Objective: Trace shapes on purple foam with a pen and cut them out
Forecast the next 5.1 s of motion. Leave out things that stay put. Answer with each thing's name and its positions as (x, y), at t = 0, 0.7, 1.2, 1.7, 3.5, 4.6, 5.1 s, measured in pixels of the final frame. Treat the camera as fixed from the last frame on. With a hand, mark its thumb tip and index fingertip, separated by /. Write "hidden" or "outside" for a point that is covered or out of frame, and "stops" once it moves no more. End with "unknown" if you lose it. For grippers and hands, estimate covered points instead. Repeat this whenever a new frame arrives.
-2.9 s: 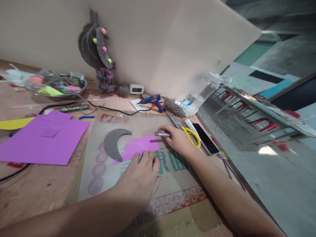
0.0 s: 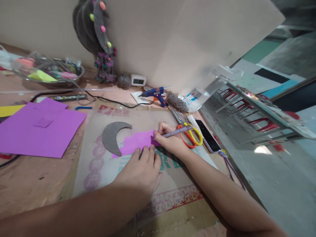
light purple pen: (175, 132) (177, 131) (177, 131) (177, 130) (146, 118) stops
large purple foam sheet: (39, 131) (39, 131) (39, 131) (39, 131) hidden hidden outside
purple foam strip: (138, 142) (138, 142) (138, 142) (138, 142) (138, 142) (148, 148) (150, 151)
right hand: (155, 132)/(162, 136) (156, 130)/(163, 134) (157, 131)/(164, 134) (157, 129)/(165, 133) (161, 121)/(158, 116) (160, 149)/(153, 134) (160, 148)/(153, 136)

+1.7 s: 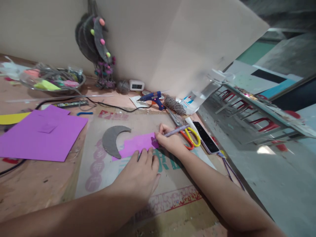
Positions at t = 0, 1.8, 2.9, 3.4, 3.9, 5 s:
light purple pen: (174, 132) (145, 121) stops
large purple foam sheet: (42, 136) hidden hidden outside hidden outside
purple foam strip: (139, 144) (139, 144) (146, 149) (148, 152) (148, 156) (150, 169)
right hand: (155, 132)/(162, 135) (158, 124)/(156, 119) (158, 151)/(151, 137) stops

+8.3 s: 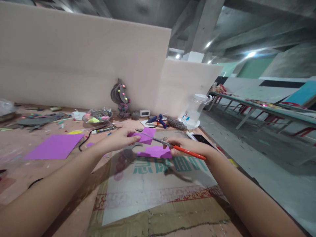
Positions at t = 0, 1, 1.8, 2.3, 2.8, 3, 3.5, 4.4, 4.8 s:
red and yellow handled scissors: (169, 145) (166, 151) (172, 145) (171, 150) (168, 140) (167, 136) (169, 134) (168, 134) (167, 135)
gray felt crescent: (127, 153) hidden hidden hidden hidden hidden (107, 139) (102, 122) (102, 128)
small purple foam piece: (146, 136) (143, 144) (135, 146) (111, 136) (140, 127) (145, 135) (157, 142) stops
left hand: (143, 137)/(137, 143) (140, 135)/(138, 141) (136, 140)/(132, 143) (114, 134)/(113, 131) (138, 126)/(135, 129) (146, 135)/(143, 139) (113, 132)/(110, 129) (102, 119)/(99, 114) (97, 125)/(95, 115)
right hand: (168, 152)/(165, 151) (164, 160)/(165, 157) (168, 152)/(171, 150) (168, 157)/(170, 152) unknown

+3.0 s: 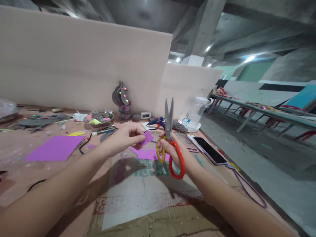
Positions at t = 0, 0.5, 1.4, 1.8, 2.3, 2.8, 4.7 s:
red and yellow handled scissors: (169, 139) (172, 137) (170, 137) (169, 138) (169, 138) (167, 141) (158, 152)
gray felt crescent: hidden (109, 141) (103, 124) (103, 130) (94, 133) stops
small purple foam piece: (147, 138) (158, 145) (158, 145) (157, 146) (157, 146) (156, 149) (145, 131)
left hand: (148, 138)/(145, 142) (114, 134)/(111, 131) (104, 121)/(101, 116) (98, 127)/(97, 117) (127, 121)/(127, 124) (155, 149)/(151, 155) (149, 131)/(143, 138)
right hand: (160, 141)/(161, 138) (160, 145)/(162, 135) (161, 145)/(162, 136) (160, 146)/(161, 137) (159, 147)/(160, 138) (157, 149)/(159, 140) (153, 153)/(150, 154)

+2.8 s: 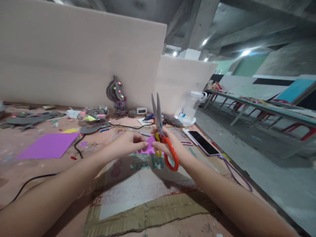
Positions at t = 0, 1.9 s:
red and yellow handled scissors: (161, 134) (152, 145)
small purple foam piece: (151, 142) (139, 124)
left hand: (149, 143)/(146, 148) (142, 125)/(137, 131)
right hand: (151, 143)/(153, 134) (147, 146)/(145, 147)

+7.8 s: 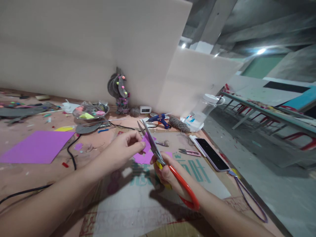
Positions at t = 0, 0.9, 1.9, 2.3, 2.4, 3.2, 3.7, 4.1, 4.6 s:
small purple foam piece: (146, 144) (144, 141) (143, 142) (144, 142) (144, 143) (142, 140) (142, 134) (144, 138) (144, 138)
left hand: (146, 144)/(141, 148) (142, 141)/(139, 145) (141, 142)/(139, 144) (142, 143)/(140, 146) (142, 143)/(140, 146) (144, 137)/(139, 142) (144, 137)/(142, 141) (147, 140)/(143, 145) (147, 140)/(143, 145)

